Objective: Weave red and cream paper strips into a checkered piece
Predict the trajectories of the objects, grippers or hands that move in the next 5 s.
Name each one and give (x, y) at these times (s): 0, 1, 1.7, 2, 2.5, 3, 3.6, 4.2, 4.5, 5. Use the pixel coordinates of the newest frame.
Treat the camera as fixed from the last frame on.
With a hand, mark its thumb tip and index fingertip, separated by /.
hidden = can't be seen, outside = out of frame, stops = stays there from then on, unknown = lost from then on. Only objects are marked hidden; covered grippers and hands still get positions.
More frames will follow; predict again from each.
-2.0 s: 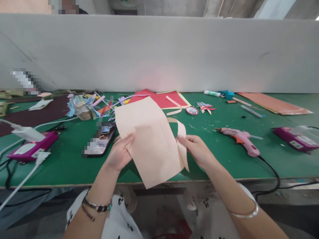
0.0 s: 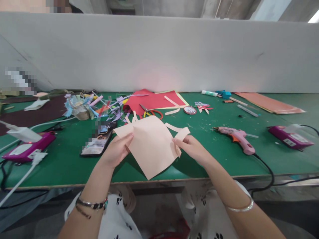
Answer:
large cream paper sheet: (149, 142) (147, 140) (146, 139) (146, 139) (144, 137) (142, 138) (135, 126) (138, 80) (136, 106) (134, 108)
long cream paper strip: (183, 133) (186, 132) (186, 131) (185, 127) (187, 127) (186, 128) (192, 126) (183, 121) (182, 120) (164, 133)
left hand: (134, 133)/(137, 127) (135, 132)/(138, 127) (132, 132)/(136, 126) (133, 132)/(136, 126) (130, 131)/(133, 124) (129, 130)/(132, 123) (118, 120)/(121, 115) (140, 92)/(141, 94) (142, 106)/(138, 104) (171, 151)/(166, 153)
right hand: (171, 140)/(173, 148) (172, 140)/(174, 149) (173, 140)/(173, 147) (174, 139)/(177, 149) (178, 137)/(175, 146) (173, 146)/(173, 147) (180, 138)/(178, 136) (183, 137)/(181, 135) (184, 135)/(180, 136) (181, 148)/(180, 154)

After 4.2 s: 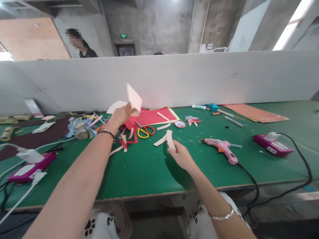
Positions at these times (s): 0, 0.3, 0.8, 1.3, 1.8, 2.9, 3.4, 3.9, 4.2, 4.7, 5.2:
large cream paper sheet: (130, 103) (129, 124) stops
long cream paper strip: (169, 135) (168, 134) (151, 147) (158, 172) (160, 171) (171, 170) (171, 170) (171, 172) (169, 172) (168, 171) (168, 169)
left hand: (132, 112)/(133, 113) (134, 124)/(132, 122) (157, 164)/(154, 166) (146, 172)/(147, 176) (156, 176)/(155, 177) (100, 151)/(98, 153) unknown
right hand: (170, 150)/(168, 148) (171, 148)/(167, 149) (167, 161)/(166, 166) (187, 165)/(181, 164) (160, 172)/(160, 175) (158, 176)/(158, 179) (159, 175)/(159, 180) (158, 176)/(159, 180) (157, 177)/(157, 180) (154, 174)/(159, 179) (154, 170)/(160, 177)

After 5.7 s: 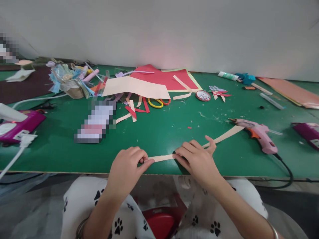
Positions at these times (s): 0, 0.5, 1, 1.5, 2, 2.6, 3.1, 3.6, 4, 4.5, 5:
left hand: (152, 159)/(144, 165) (152, 156)/(143, 165) (154, 158)/(154, 161) (156, 158)/(152, 164) (156, 157)/(150, 166) (155, 156)/(149, 165) (154, 155)/(147, 164) (152, 155)/(147, 161) (164, 162)/(166, 157) (163, 161)/(156, 167) (158, 159)/(151, 169)
right hand: (176, 151)/(178, 158) (176, 151)/(179, 158) (168, 158)/(168, 162) (170, 158)/(170, 161) (172, 156)/(173, 161) (171, 154)/(175, 159) (172, 150)/(176, 157) (172, 150)/(176, 157) (171, 152)/(173, 158) (173, 157)/(174, 163) (173, 154)/(178, 161)

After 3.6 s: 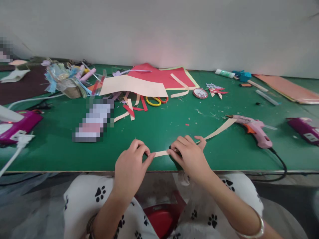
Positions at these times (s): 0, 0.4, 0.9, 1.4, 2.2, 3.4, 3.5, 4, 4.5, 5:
long cream paper strip: (190, 146) (191, 144) (189, 150) (189, 149) (189, 149) (191, 151) (190, 152) (178, 157) stops
left hand: (151, 152)/(146, 158) (162, 158)/(165, 153) (161, 157)/(155, 164) (157, 156)/(150, 165) (152, 155)/(147, 162) (171, 172)/(173, 157) (172, 172)/(171, 156) (172, 160)/(168, 164) (175, 157)/(171, 162) (173, 156)/(168, 162)
right hand: (170, 147)/(174, 154) (169, 148)/(172, 154) (171, 154)/(172, 159) (171, 151)/(177, 158) (170, 151)/(176, 157) (192, 148)/(193, 155) (190, 150)/(190, 156) (182, 161)/(181, 162) (185, 156)/(184, 159) (187, 151)/(189, 157)

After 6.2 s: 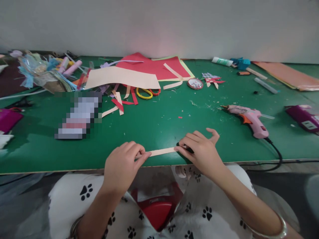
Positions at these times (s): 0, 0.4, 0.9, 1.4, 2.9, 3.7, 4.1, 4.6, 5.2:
left hand: (149, 151)/(141, 159) (149, 149)/(140, 159) (151, 152)/(144, 157) (146, 151)/(138, 159) (163, 172)/(159, 153) (165, 170)/(167, 152) (165, 169)/(168, 151) (168, 168)/(169, 151) (180, 171)/(175, 148)
right hand: (176, 144)/(182, 151) (177, 144)/(182, 151) (159, 150)/(160, 155) (158, 148)/(163, 155) (161, 149)/(163, 154) (186, 143)/(189, 151) (187, 140)/(192, 148) (187, 140)/(191, 148) (197, 139)/(201, 146)

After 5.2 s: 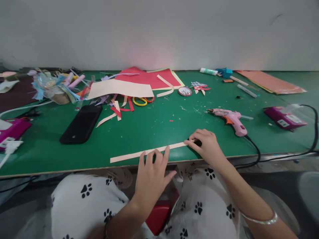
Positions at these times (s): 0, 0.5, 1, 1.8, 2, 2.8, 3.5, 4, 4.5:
left hand: (172, 168)/(167, 148) (169, 167)/(167, 148) (168, 166)/(167, 148) (168, 163)/(169, 149) (169, 163)/(176, 147) (168, 162)/(176, 146) (168, 163)/(177, 146) (156, 164)/(164, 150) (136, 169)/(145, 153)
right hand: (185, 138)/(190, 145) (190, 138)/(193, 144) (194, 138)/(196, 143) (193, 139)/(197, 143) (192, 139)/(196, 143) (198, 137)/(202, 143) (193, 157)/(186, 143) (181, 164)/(176, 146) (159, 178)/(160, 151)

